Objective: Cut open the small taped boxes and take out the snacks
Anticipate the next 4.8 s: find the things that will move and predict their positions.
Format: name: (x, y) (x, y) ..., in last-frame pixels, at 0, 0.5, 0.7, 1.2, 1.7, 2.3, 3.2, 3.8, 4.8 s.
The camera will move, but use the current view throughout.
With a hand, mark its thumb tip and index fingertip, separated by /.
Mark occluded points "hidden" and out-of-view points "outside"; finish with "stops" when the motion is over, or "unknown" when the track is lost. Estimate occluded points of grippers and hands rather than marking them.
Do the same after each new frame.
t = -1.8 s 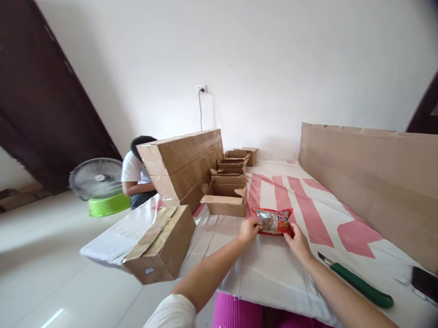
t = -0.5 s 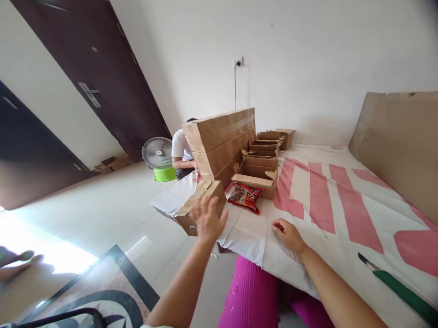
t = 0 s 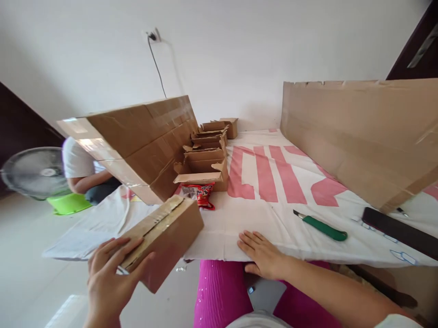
small taped cardboard box: (164, 240) (264, 219) (265, 219) (263, 219) (257, 221) (264, 219) stops
green utility knife: (322, 227) (322, 227) (318, 226) (266, 202) (259, 208) (300, 213) hidden hidden hidden
left hand: (150, 249)/(142, 239) (241, 229)/(245, 220) (239, 230)/(240, 222) (240, 231)/(238, 222) (240, 231)/(239, 222) (239, 231)/(238, 222) (236, 231)/(229, 215) (226, 222)/(227, 212) (227, 227)/(232, 222)
right hand: (245, 269)/(236, 244) (311, 235)/(311, 240) (316, 227)/(315, 220) (277, 207)/(265, 195) (271, 209)/(249, 205) (316, 213)/(292, 209) (314, 226)/(310, 219) (287, 229)/(278, 214) (279, 225)/(278, 210)

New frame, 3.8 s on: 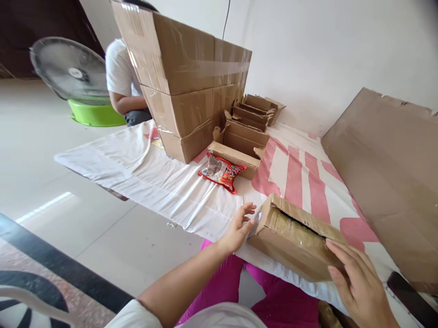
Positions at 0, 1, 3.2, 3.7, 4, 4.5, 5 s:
small taped cardboard box: (296, 240) (303, 241) (298, 245) (307, 253) (305, 254) stops
left hand: (255, 220)/(254, 207) (256, 228)/(259, 222) (250, 248)/(250, 247) (268, 257)/(282, 258) (263, 258)/(275, 260) stops
right hand: (332, 269)/(327, 247) (326, 261)/(332, 244) outside (377, 277)/(372, 268) (342, 238)/(341, 224) (338, 230)/(332, 232) (323, 247)/(327, 230)

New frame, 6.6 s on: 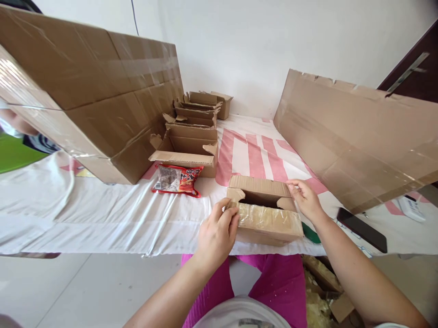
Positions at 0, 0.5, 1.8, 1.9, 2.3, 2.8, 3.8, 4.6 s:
right hand: (289, 185)/(286, 184) (269, 239)/(258, 220) (286, 280)/(276, 277) (290, 272)/(278, 272) (274, 256)/(270, 256) (273, 232)/(265, 237) (278, 203)/(274, 204) (321, 206)/(324, 201)

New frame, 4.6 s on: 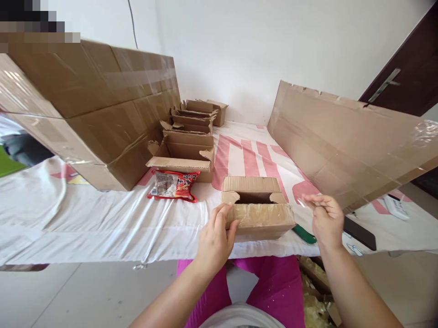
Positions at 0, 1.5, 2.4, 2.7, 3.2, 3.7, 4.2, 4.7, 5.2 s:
small taped cardboard box: (256, 209) (251, 210) (257, 222) (259, 227) (259, 225) (259, 224) (249, 224) (255, 233) (253, 229)
green and white drink carton: hidden (245, 213) (249, 213) (249, 213) (249, 213) (249, 213) (249, 213) (240, 227) (238, 240)
left hand: (234, 219)/(233, 205) (222, 219)/(216, 209) (235, 227)/(232, 215) (233, 231)/(226, 210) (234, 228)/(228, 208) (235, 232)/(229, 205) (220, 240)/(214, 242) (223, 261)/(220, 261) (220, 253)/(220, 254)
right hand: (312, 206)/(314, 201) (266, 222)/(256, 208) (277, 200)/(273, 190) (286, 207)/(275, 199) (284, 205)/(275, 197) (284, 206)/(282, 203) (277, 215)/(276, 212) (258, 244)/(250, 216) (254, 240)/(248, 227)

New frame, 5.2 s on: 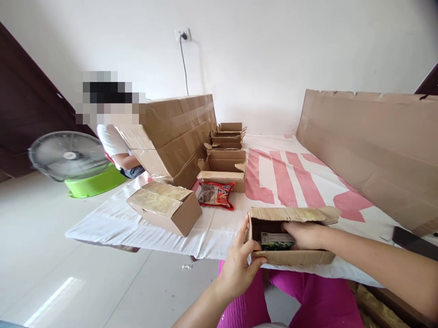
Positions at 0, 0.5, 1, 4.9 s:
small taped cardboard box: (290, 237) (224, 219) (220, 173) (220, 173)
green and white drink carton: (276, 241) (307, 218) (306, 242) (299, 246)
left hand: (259, 256)/(260, 256) (203, 235)/(204, 227) (261, 278)/(276, 279) (258, 216)/(256, 203)
right hand: (292, 250)/(284, 236) (317, 231)/(307, 206) (316, 254)/(318, 249) unknown

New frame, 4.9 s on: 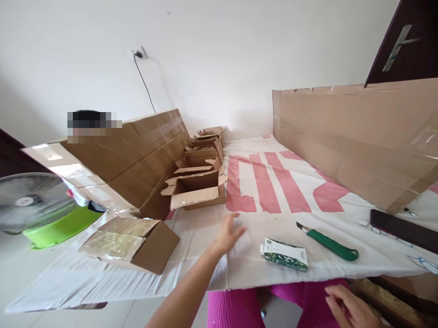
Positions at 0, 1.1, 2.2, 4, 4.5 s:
green and white drink carton: (285, 254) (234, 211) (197, 210) (189, 213) (189, 213)
small taped cardboard box: (131, 243) (131, 243) (131, 243) (147, 247) (233, 240)
left hand: (240, 230)/(236, 216) (228, 219)/(221, 205) (213, 221)/(205, 208) (90, 254)/(101, 258) (201, 248)/(198, 246)

